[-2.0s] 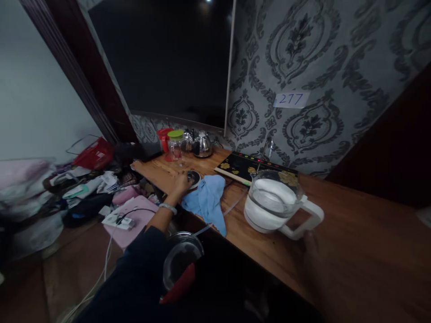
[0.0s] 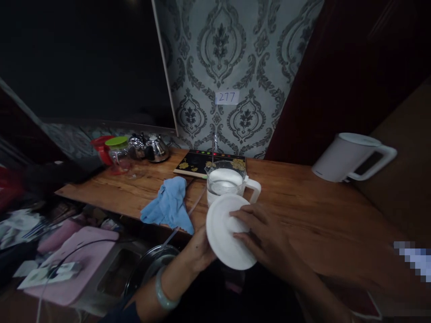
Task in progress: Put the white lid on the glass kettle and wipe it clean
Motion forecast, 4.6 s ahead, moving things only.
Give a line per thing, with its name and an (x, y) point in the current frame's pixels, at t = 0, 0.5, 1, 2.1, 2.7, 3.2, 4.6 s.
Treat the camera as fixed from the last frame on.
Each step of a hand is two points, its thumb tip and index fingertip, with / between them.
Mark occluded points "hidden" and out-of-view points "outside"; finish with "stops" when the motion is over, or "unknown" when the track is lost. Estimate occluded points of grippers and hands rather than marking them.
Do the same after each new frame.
white round lid: (231, 231) (229, 171) (222, 170) (226, 170) stops
left hand: (223, 217)/(230, 214) (211, 209)/(218, 205) (204, 210)/(210, 206) (201, 185)/(201, 180) (220, 173)/(223, 172) (220, 172)/(222, 172) (216, 183)/(223, 173)
right hand: (239, 229)/(231, 214) (232, 169)/(230, 165) (224, 169)/(224, 164) (241, 157)/(236, 159) (244, 170)/(237, 170) (249, 169)/(241, 168) (242, 169)/(243, 162)

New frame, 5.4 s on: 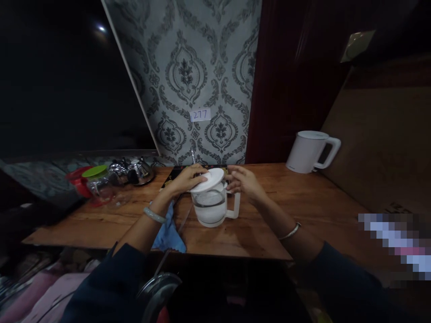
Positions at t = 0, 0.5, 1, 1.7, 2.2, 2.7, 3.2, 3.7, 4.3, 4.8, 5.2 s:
left hand: (207, 178)/(211, 175) (208, 180)/(212, 177) (208, 181)/(211, 179) (208, 180)/(211, 178) (208, 179)/(211, 177) (209, 180)/(211, 179) (209, 181)/(209, 181) (209, 181)/(212, 178) (210, 182)/(210, 175) (212, 182)/(211, 175) (217, 180)/(217, 174)
right hand: (229, 172)/(228, 169) (237, 189)/(232, 186) (237, 190)/(232, 190) stops

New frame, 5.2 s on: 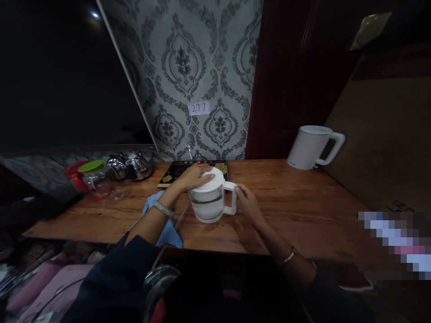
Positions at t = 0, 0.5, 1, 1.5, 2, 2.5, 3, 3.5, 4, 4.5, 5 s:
white round lid: (210, 179) (205, 179) (209, 182) (219, 184) (220, 183) (221, 183) (221, 184) (221, 176) (222, 184) stops
glass kettle with white handle: (208, 200) (207, 201) (211, 203) (220, 205) (232, 207) (227, 203) (224, 205) (226, 198) (225, 206) stops
blue cloth: (166, 227) (166, 227) (158, 226) (156, 215) (213, 196) (208, 204) (207, 217) (227, 199) (208, 227) (200, 225) (190, 224)
left hand: (214, 176)/(214, 170) (183, 180)/(187, 177) (167, 213)/(155, 200) (154, 206)/(151, 195) (220, 202)/(211, 179) (218, 215)/(199, 201) (199, 207)/(196, 200) (230, 219)/(231, 206) (201, 223)/(194, 214) unknown
right hand: (235, 186)/(229, 187) (233, 192)/(230, 190) (232, 196)/(232, 198) (245, 200)/(245, 202) (245, 199)/(243, 199) (245, 199)/(242, 199) (245, 203)/(244, 203) (246, 206)/(244, 202) (245, 205)/(244, 205) (245, 206)/(245, 206) (250, 207)/(250, 199)

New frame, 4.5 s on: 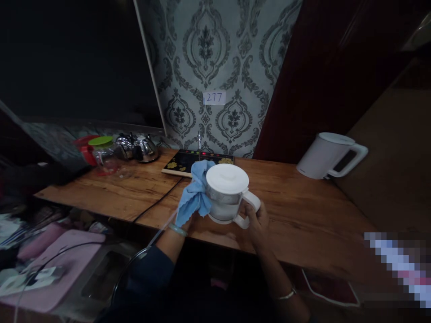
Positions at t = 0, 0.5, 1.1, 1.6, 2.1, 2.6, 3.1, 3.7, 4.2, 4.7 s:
blue cloth: (199, 214) (191, 211) (272, 204) (241, 218) (264, 174) (238, 169) (250, 187) (262, 204) (247, 182) hidden
right hand: (247, 203)/(246, 204) (252, 205)/(253, 198) (283, 206)/(277, 193) (245, 234)/(245, 208) (267, 181)/(271, 164) (242, 167)/(241, 161) unknown

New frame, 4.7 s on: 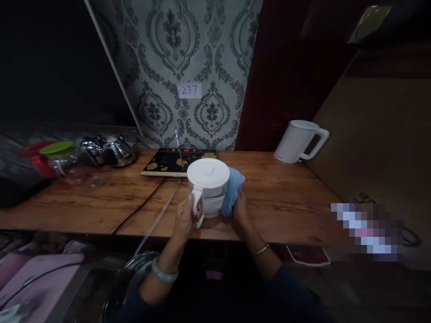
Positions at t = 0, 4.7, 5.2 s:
glass kettle with white handle: (209, 194) (206, 205) (207, 198)
blue cloth: hidden (182, 208) (159, 215)
left hand: (192, 194)/(200, 210) (183, 205)/(182, 200) (150, 222)/(143, 211)

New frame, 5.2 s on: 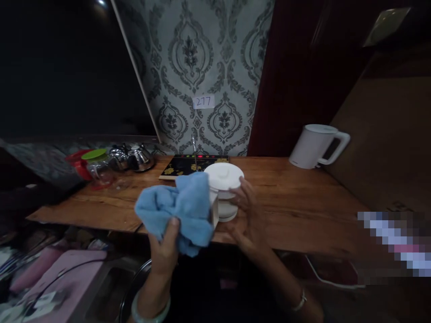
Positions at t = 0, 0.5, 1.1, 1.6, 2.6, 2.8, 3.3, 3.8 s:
blue cloth: (180, 213) (277, 183) (237, 164) (247, 205) (269, 215) (274, 217) (207, 235) (194, 219)
left hand: (173, 218)/(166, 208) (211, 205)/(200, 186) (216, 200)/(207, 186) (217, 200)/(209, 186) (219, 210)/(208, 189) (211, 211)/(201, 192) (207, 229)/(187, 210) (198, 209)/(188, 199)
right hand: (227, 219)/(243, 182) (271, 189)/(275, 184) (238, 164)/(232, 166) (243, 193)/(240, 190) unknown

